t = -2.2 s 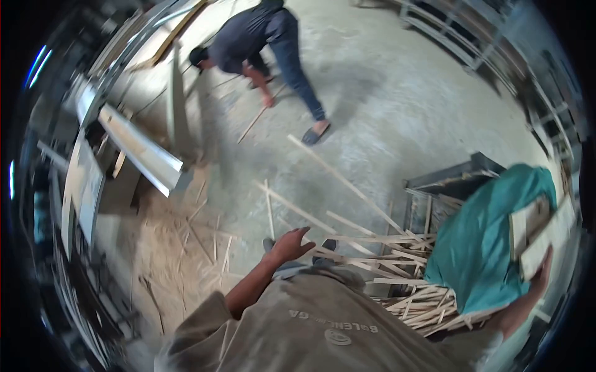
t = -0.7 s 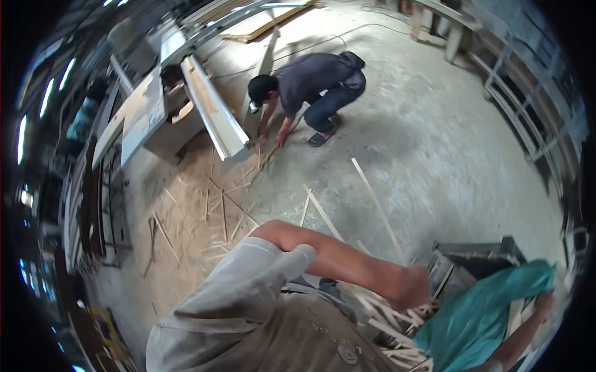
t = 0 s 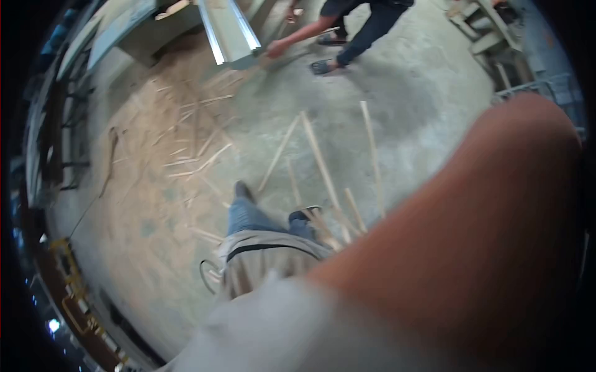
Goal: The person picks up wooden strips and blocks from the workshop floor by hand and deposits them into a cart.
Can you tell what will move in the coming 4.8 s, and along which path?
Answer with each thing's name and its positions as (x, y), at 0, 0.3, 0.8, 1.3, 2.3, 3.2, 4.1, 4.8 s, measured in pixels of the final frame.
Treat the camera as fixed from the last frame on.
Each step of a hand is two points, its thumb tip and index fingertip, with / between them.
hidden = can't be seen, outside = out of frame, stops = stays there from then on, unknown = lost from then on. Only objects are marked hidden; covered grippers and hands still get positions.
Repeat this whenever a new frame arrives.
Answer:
bundle of pale wooden strips: hidden hidden (130, 149) (130, 149) (130, 149) (123, 154) (121, 146) (137, 102)
left hand: (443, 303)/(452, 299) (304, 258)/(323, 244) (112, 202)/(109, 201) (115, 171)/(116, 168) (103, 158)/(104, 162) (130, 161)/(129, 163) (126, 143)/(127, 145) (137, 103)/(135, 108)
right hand: (386, 241)/(397, 236) (269, 205)/(273, 191) (236, 162)/(243, 150) (187, 147)/(196, 140) (144, 136)/(153, 134) (187, 120)/(193, 118) (176, 109)/(180, 107) (167, 105)/(172, 103)

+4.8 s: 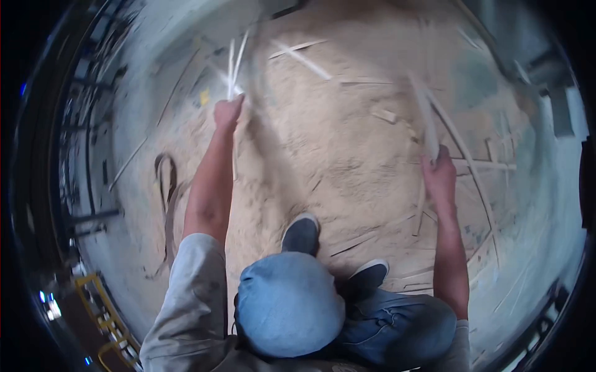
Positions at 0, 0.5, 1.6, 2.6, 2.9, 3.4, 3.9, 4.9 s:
bundle of pale wooden strips: (232, 93) (227, 105) (290, 52) (329, 50) (358, 85) (392, 54) (406, 54) (429, 229)
bundle of long wooden strips: (429, 130) (429, 149) (459, 125) (427, 178) (457, 210) (489, 277) (451, 344) (435, 288)
left hand: (244, 96)/(233, 110) (241, 92)/(235, 101) (291, 58)/(296, 46) (340, 71)/(335, 62) (373, 86)/(368, 76) (423, 56)/(409, 54) (434, 67)/(422, 61) (431, 257)/(438, 232)
right hand: (428, 154)/(436, 148) (424, 178)/(436, 178) (472, 168)/(472, 156) (451, 199)/(452, 182) (480, 237)/(483, 225) (473, 283)/(472, 285) (443, 336)/(441, 339) (425, 274)/(427, 292)

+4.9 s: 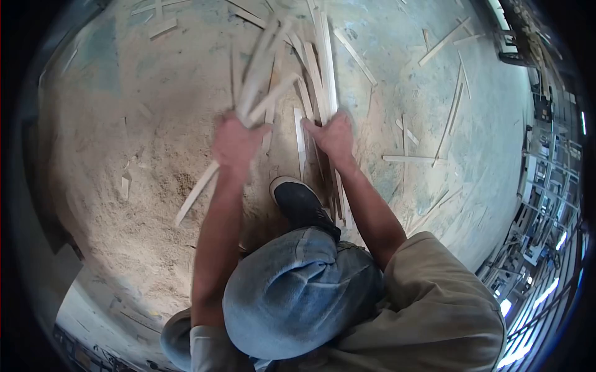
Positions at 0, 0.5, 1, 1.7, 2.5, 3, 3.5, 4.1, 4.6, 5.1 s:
bundle of pale wooden strips: (244, 116) (265, 111) (199, 119) (119, 181) (100, 156) (136, 97) (201, 78) (207, 74) (204, 104) (237, 63)
bundle of long wooden strips: (328, 107) (301, 105) (310, 70) (245, 25) (345, 73) (374, 67) (324, 68) (412, 146) (400, 147) (429, 152)
small rectangular wooden block: (125, 188) (125, 188) (125, 188) (120, 177) (115, 162) (154, 106) (210, 106) (209, 100) (207, 135) (262, 100)
left hand: (268, 128)/(237, 117) (278, 135)/(263, 131) (209, 135)/(195, 134) (126, 192)/(115, 188) (111, 163)/(112, 167) (150, 102)/(147, 99) (205, 103)/(203, 90) (208, 101)/(207, 82) (204, 138)/(204, 113) (243, 81)/(240, 58)
right hand: (301, 126)/(333, 118) (291, 134)/(311, 122) (309, 101)/(321, 81) (262, 41)/(276, 30) (332, 74)/(346, 66) (360, 63)/(363, 55) (317, 82)/(337, 77) (407, 166)/(414, 156) (395, 168)/(403, 160) (414, 174)/(422, 177)

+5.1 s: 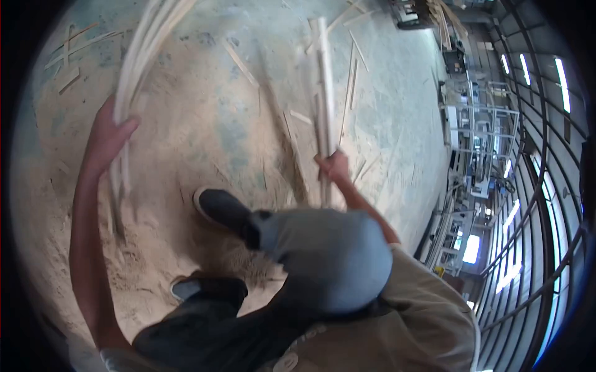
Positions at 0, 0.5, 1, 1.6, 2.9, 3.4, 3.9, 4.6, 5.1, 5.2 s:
bundle of pale wooden strips: (126, 102) (201, 64) (316, 17) (330, 34) hidden hidden hidden hidden hidden hidden
bundle of long wooden strips: (327, 130) (361, 108) (356, 92) (350, 87) outside outside hidden hidden hidden hidden
small rectangular wooden block: (157, 128) (200, 90) hidden hidden hidden hidden hidden hidden hidden hidden
left hand: (132, 118)/(128, 97) (202, 95)/(195, 74) (315, 31)/(304, 23) (325, 42)/(323, 35) unknown
right hand: (317, 155)/(328, 156) (353, 95)/(360, 103) (351, 89)/(357, 95) (348, 101)/(355, 102) outside outside (516, 5)/(513, 3) (413, 6)/(409, 6) (357, 48)/(361, 47) (359, 43)/(363, 45)

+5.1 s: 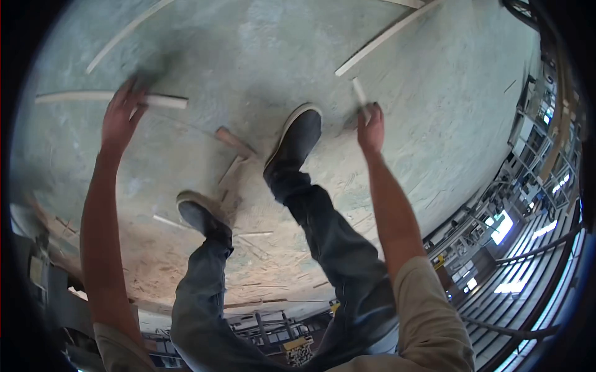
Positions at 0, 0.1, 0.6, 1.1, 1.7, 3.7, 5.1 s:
long flat wooden strip: (112, 96) (117, 98) (114, 58) (156, 17) hidden hidden hidden
thin pale wooden strip: (126, 33) (126, 33) (148, 38) hidden hidden hidden hidden
short thin wooden strip: (361, 99) (365, 100) (427, 54) outside hidden hidden hidden
long narrow wooden strip: (384, 35) (384, 35) (464, 22) outside hidden hidden hidden
left hand: (140, 105)/(142, 87) (137, 108)/(135, 99) (141, 33)/(139, 26) (180, 24)/(158, 27) unknown
right hand: (361, 115)/(374, 108) (367, 109)/(378, 106) (415, 48)/(421, 56) outside outside (439, 330)/(435, 332) (551, 196)/(550, 194)

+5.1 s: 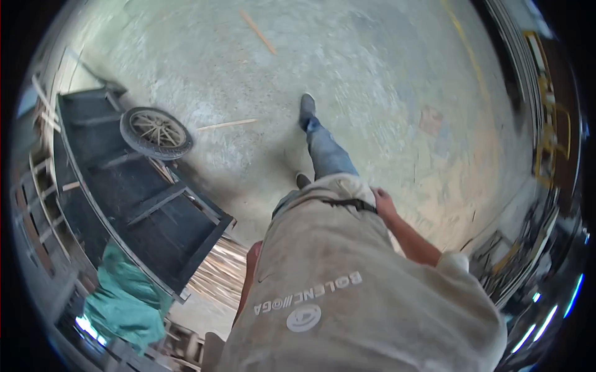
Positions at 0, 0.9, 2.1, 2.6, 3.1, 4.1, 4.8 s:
left hand: (262, 251)/(263, 246) (233, 207)/(236, 204) (269, 202)/(265, 201) (213, 230)/(220, 219) (188, 228)/(192, 221) (152, 144)/(160, 145) (202, 138)/(205, 142)
right hand: (371, 189)/(368, 193) (353, 131)/(355, 128) (380, 65)/(387, 71) (350, 54)/(358, 61) (287, 63)/(297, 75) (147, 66)/(155, 65) (242, 52)/(249, 48)

